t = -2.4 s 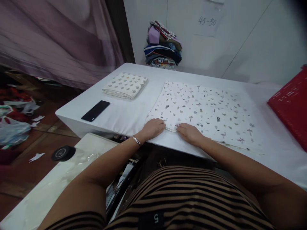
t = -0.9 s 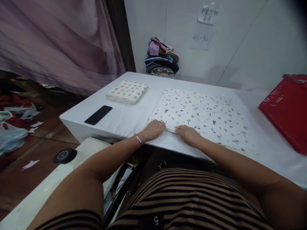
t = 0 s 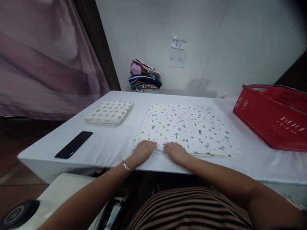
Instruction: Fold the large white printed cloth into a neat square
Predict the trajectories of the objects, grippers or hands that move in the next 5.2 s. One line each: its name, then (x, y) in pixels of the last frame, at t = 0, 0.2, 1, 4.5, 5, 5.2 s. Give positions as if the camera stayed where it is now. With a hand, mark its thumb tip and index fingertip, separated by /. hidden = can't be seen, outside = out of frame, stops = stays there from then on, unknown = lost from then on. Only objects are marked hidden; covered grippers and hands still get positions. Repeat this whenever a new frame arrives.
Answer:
left hand: (152, 147)/(155, 145) (152, 145)/(155, 145) (151, 153)/(152, 155) unknown
right hand: (168, 150)/(165, 149) (168, 148)/(165, 148) (157, 147)/(150, 137) (180, 108)/(182, 105) (192, 108)/(194, 106) (196, 109)/(198, 107)

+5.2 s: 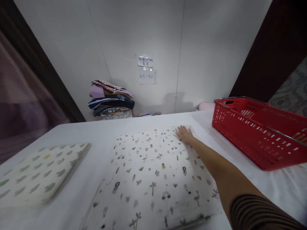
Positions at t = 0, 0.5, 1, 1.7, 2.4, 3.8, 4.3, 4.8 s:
large white printed cloth: hidden (157, 173) (161, 176) (161, 177) (162, 181) (161, 178) stops
right hand: (177, 134)/(179, 129) (205, 156)/(204, 148) (240, 189)/(242, 194) (239, 198)/(249, 205) (218, 216)/(212, 211) (203, 228)/(198, 220) (205, 220)/(196, 214) (203, 220)/(199, 216)

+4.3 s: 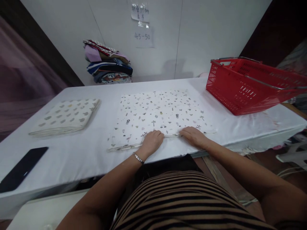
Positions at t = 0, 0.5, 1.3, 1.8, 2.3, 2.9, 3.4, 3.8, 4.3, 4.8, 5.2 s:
left hand: (162, 137)/(162, 138) (171, 138)/(170, 139) (173, 139)/(173, 139) (170, 138)/(170, 139) (167, 139)/(169, 138) (153, 141)/(159, 139) (170, 137)/(172, 138) (169, 138)/(172, 138) (170, 138)/(173, 138) (171, 138)/(174, 138) (172, 140)/(176, 140)
right hand: (183, 135)/(179, 134) (182, 134)/(181, 135) (183, 135)/(181, 136) (183, 135)/(181, 136) (184, 136)/(181, 137) (184, 137)/(179, 136) (183, 137)/(179, 136) (199, 135)/(193, 132) (212, 126)/(216, 130) (212, 127)/(216, 128) (215, 130)/(216, 128)

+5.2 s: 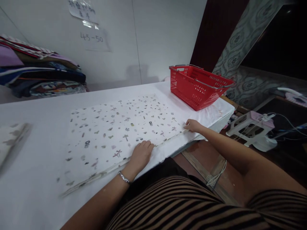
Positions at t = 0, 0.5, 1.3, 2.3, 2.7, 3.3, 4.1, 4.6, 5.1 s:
large white printed cloth: (125, 127) (125, 128) (133, 128) (129, 128) stops
left hand: (149, 150)/(153, 149) (150, 152)/(154, 149) (148, 151)/(150, 148) (118, 164)/(118, 165) (120, 169)/(120, 166) (115, 166)/(118, 164) (118, 169)/(120, 166) (116, 169)/(119, 167) (116, 167)/(121, 161)
right hand: (185, 128)/(186, 126) (176, 137)/(172, 128) (152, 150)/(150, 149) stops

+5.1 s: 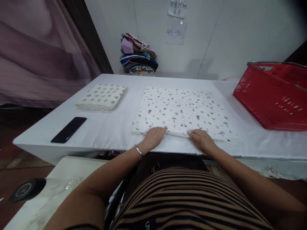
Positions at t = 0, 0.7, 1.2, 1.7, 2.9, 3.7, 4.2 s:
left hand: (161, 134)/(165, 132) (163, 133)/(165, 131) (156, 134)/(158, 133) (140, 131)/(143, 131) (129, 133)/(133, 132) stops
right hand: (192, 137)/(189, 136) (169, 134)/(168, 132) (168, 135)/(167, 135) (166, 136)/(164, 136) (163, 137)/(160, 135) stops

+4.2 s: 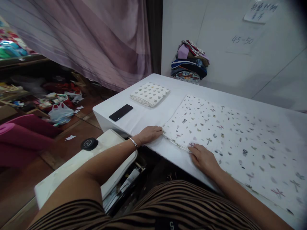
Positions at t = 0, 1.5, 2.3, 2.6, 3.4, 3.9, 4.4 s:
large white printed cloth: (224, 137) (226, 139) (226, 129) (226, 129) (226, 129) (208, 132) (216, 126)
left hand: (161, 134)/(163, 134) (157, 135)/(157, 137) (173, 131)/(175, 124) (172, 132)/(173, 124) unknown
right hand: (193, 154)/(188, 149) (175, 146)/(172, 144) (171, 146)/(167, 145) (175, 145)/(172, 142) (247, 139)/(249, 132) unknown

